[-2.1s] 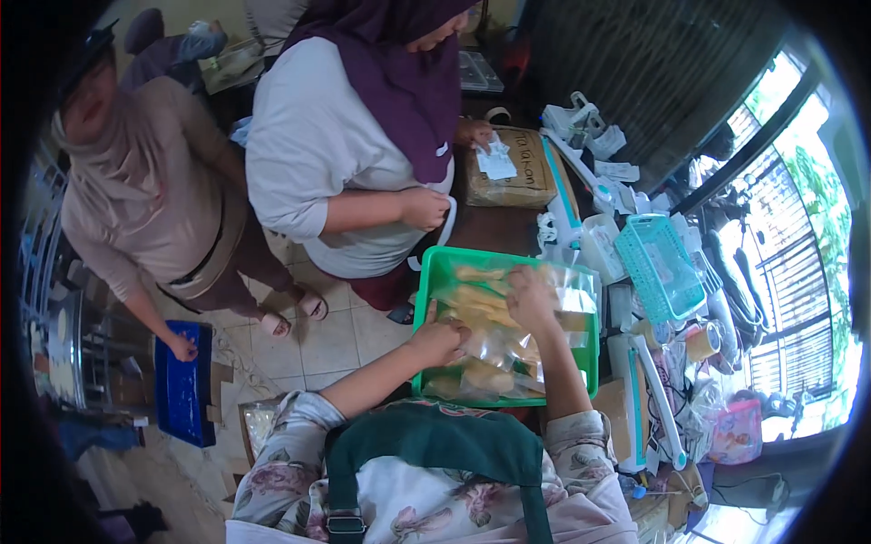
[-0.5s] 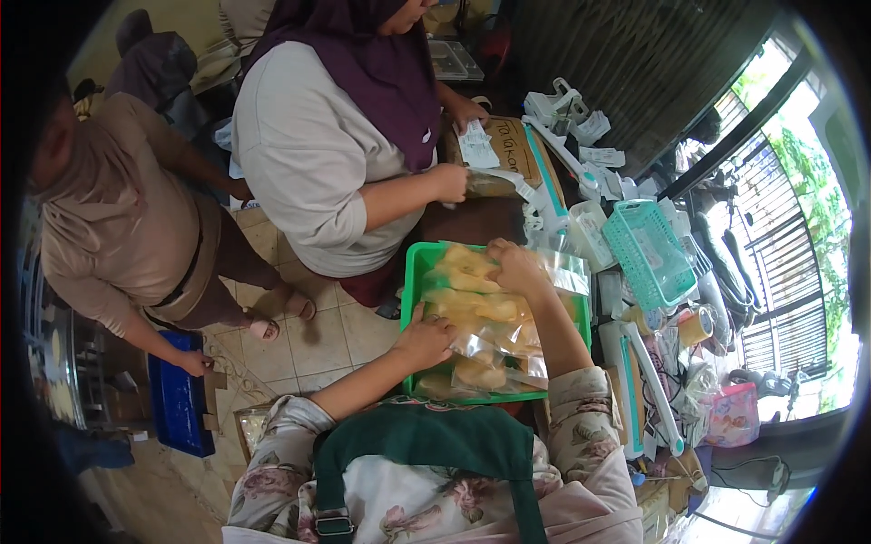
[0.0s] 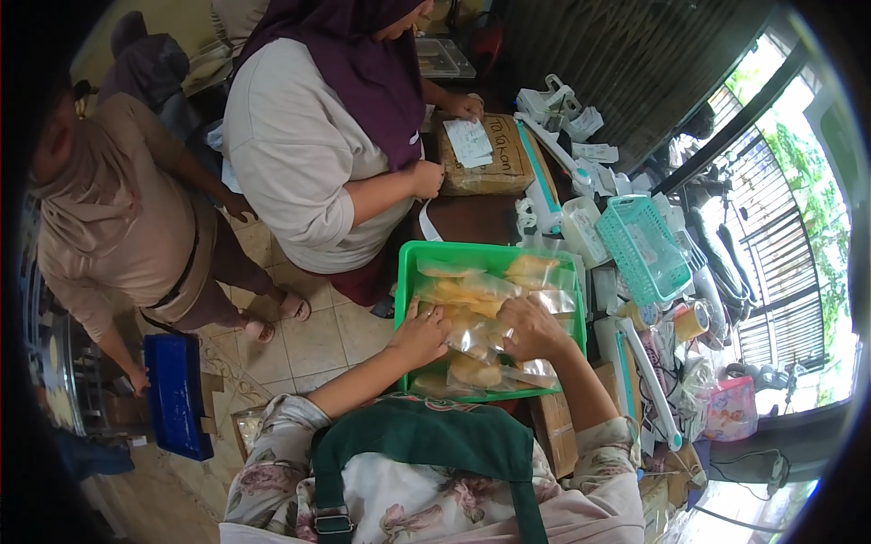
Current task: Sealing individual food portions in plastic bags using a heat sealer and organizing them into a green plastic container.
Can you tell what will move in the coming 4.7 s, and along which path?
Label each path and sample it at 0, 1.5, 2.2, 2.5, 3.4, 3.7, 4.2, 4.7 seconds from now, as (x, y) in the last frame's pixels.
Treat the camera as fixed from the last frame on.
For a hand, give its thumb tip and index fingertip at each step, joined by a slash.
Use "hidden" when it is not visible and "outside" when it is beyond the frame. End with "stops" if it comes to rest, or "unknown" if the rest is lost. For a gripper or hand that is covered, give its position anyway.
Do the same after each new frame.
clear bag of yellow food: (475, 367) (475, 367) (441, 331) (451, 333) (455, 339) (447, 331) (448, 323) (450, 315)
left hand: (443, 347)/(442, 328) (433, 293)/(427, 277) (436, 290)/(428, 274) (437, 291)/(430, 274) (438, 292)/(431, 277) (437, 294)/(430, 277) (445, 327)/(447, 278) (445, 310)/(432, 294)
right hand: (508, 337)/(502, 318) (487, 342)/(494, 331) (430, 357)/(424, 341) (444, 355)/(430, 337) (439, 372)/(443, 357) (475, 344)/(459, 332) (439, 299)/(430, 283) (482, 374)/(476, 369)

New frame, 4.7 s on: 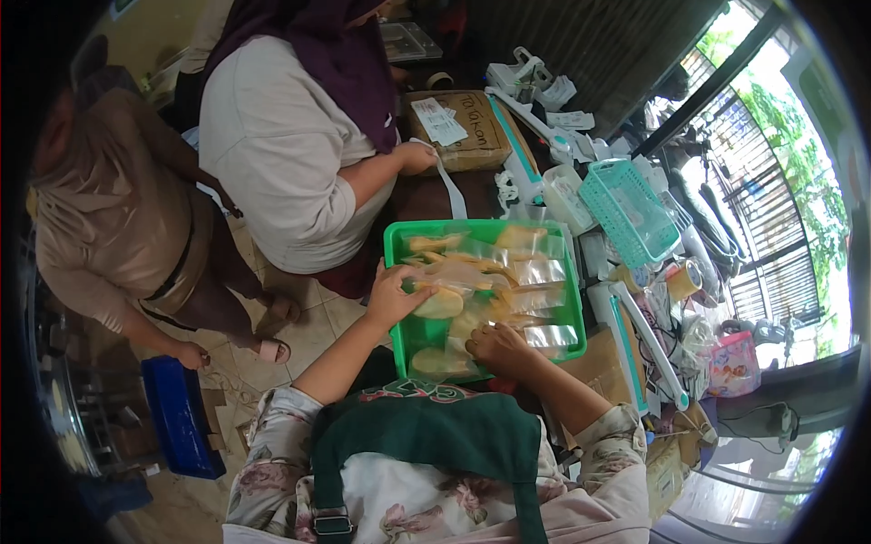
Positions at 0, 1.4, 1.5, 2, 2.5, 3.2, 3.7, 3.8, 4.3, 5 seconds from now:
clear bag of yellow food: (472, 326) (493, 306) (499, 313) (499, 313) (503, 314) (533, 319) (525, 317) stops
left hand: (434, 292)/(420, 278) (418, 312)/(417, 303) stops
right hand: (480, 353)/(473, 348) (479, 317)/(475, 304) (513, 330)/(507, 315) (545, 368)/(535, 349) (520, 331)/(521, 325) (567, 324)/(565, 321) (570, 331)/(563, 324) (571, 328)/(563, 315) (548, 282)/(545, 275) (549, 303)/(544, 297)

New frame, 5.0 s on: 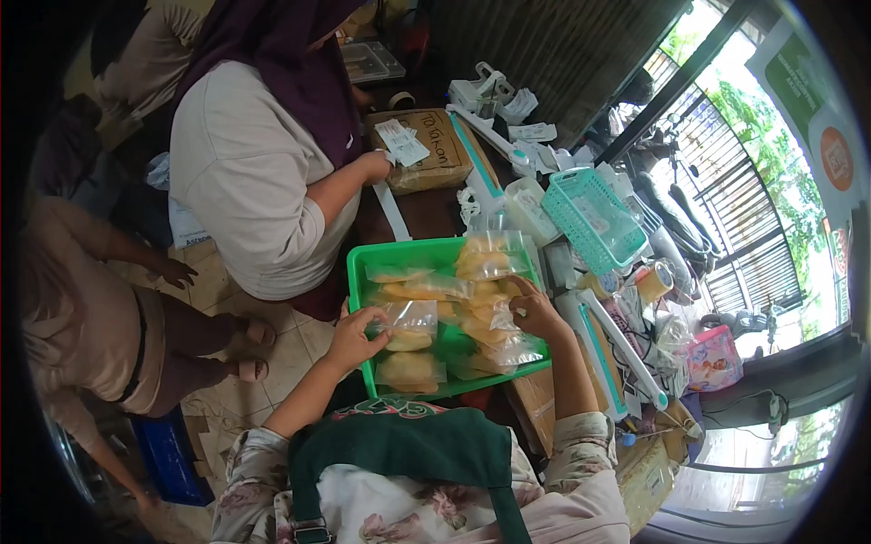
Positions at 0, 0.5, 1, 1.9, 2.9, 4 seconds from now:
clear bag of yellow food: (408, 328) (410, 329) (410, 328) (405, 346) stops
left hand: (389, 333)/(383, 319) (389, 334)/(382, 319) (389, 334)/(384, 321) (377, 402)/(374, 376) (376, 387)/(367, 372) (355, 331)/(348, 323)
right hand: (516, 315)/(512, 310) (507, 295)/(506, 274) (497, 305)/(496, 270) (500, 360)/(495, 353) (501, 376)/(500, 362) (523, 376)/(526, 364)

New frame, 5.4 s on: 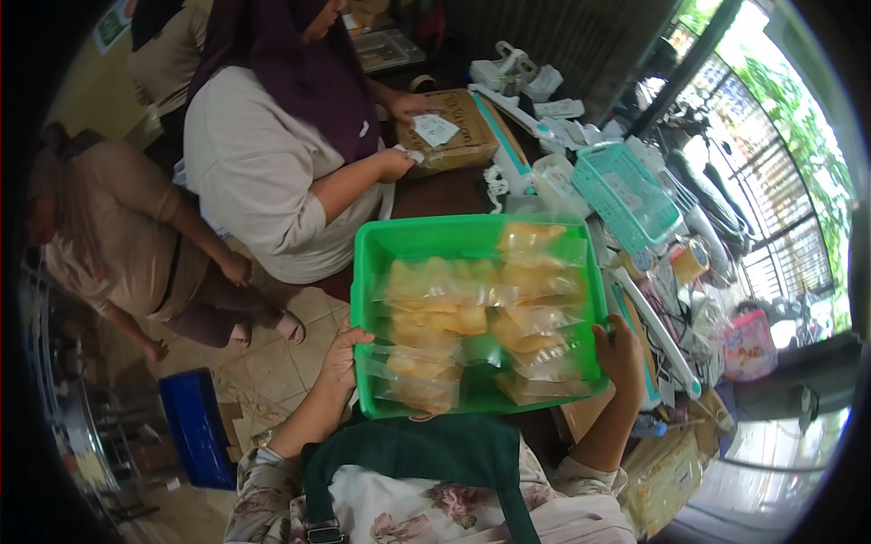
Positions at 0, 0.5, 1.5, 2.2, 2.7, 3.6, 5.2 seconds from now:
green plastic container: (479, 316) (578, 377) stops
clear bag of yellow food: (422, 275) (422, 275) (579, 307) (582, 297) (577, 305) stops
clear bag of yellow food: hidden (594, 346) (594, 346) (594, 346) (570, 335) (595, 313) (591, 321)
left hand: (372, 338)/(376, 312) (509, 345)/(510, 334) (571, 304)/(577, 290) (580, 292)/(580, 278) (576, 302)/(579, 280) (572, 311)/(588, 280) (543, 329)/(584, 288)
right hand: (595, 330)/(608, 319) (635, 437)/(647, 442) (589, 379)/(610, 355) (590, 331)/(589, 315) (555, 350)/(559, 333) (592, 329)/(596, 322) (574, 379)/(573, 361)

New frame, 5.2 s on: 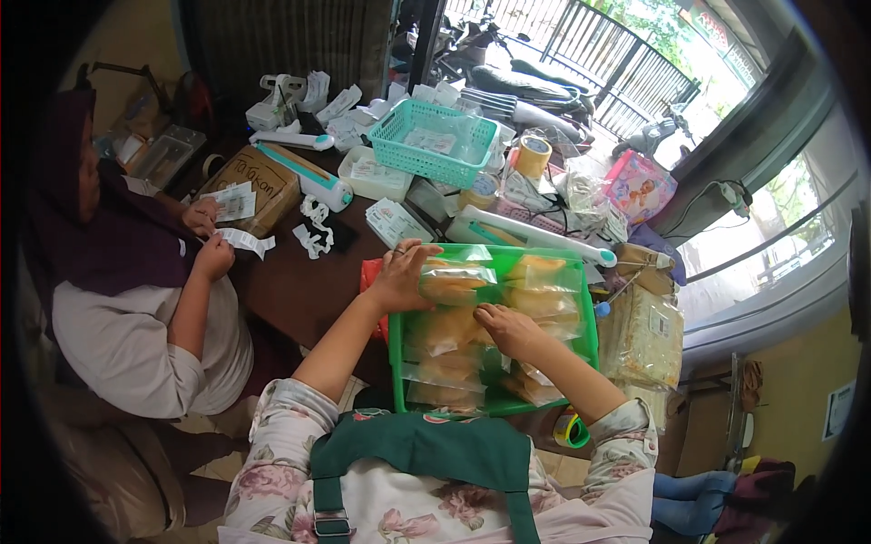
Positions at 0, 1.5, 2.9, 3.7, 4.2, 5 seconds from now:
clear bag of yellow food: (449, 328) (458, 325) (444, 335) (449, 306) (451, 302) (464, 312)
left hand: (429, 308)/(438, 251) (443, 291)/(449, 261) unknown
right hand: (487, 329)/(475, 315) (497, 355)/(492, 348) (460, 381)/(460, 369) (454, 326)/(451, 311) (469, 303)/(466, 294) (471, 378)/(458, 364)

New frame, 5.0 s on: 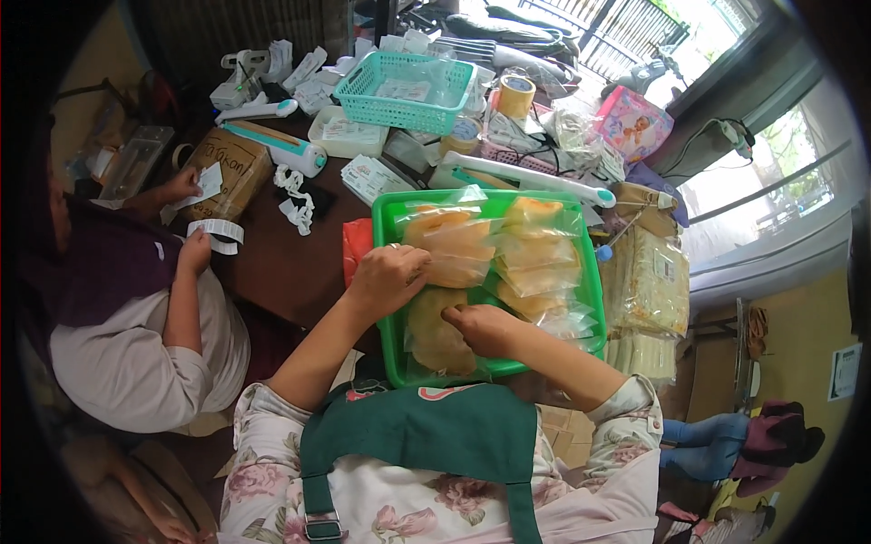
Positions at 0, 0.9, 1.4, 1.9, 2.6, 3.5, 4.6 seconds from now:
clear bag of yellow food: (538, 245) (538, 245) (538, 245) (538, 245) (536, 225) stops
left hand: (423, 276)/(423, 265) (442, 388)/(446, 360) (447, 386)/(456, 375) (523, 228)/(535, 214) (525, 214)/(529, 201) (530, 226)/(523, 218) (539, 246)/(536, 218)
right hand: (469, 338)/(454, 324) (559, 219)/(555, 201) (563, 194)/(569, 174) (566, 188)/(569, 176) (562, 256)/(550, 246) (562, 282)/(560, 271) (558, 250)/(561, 231)

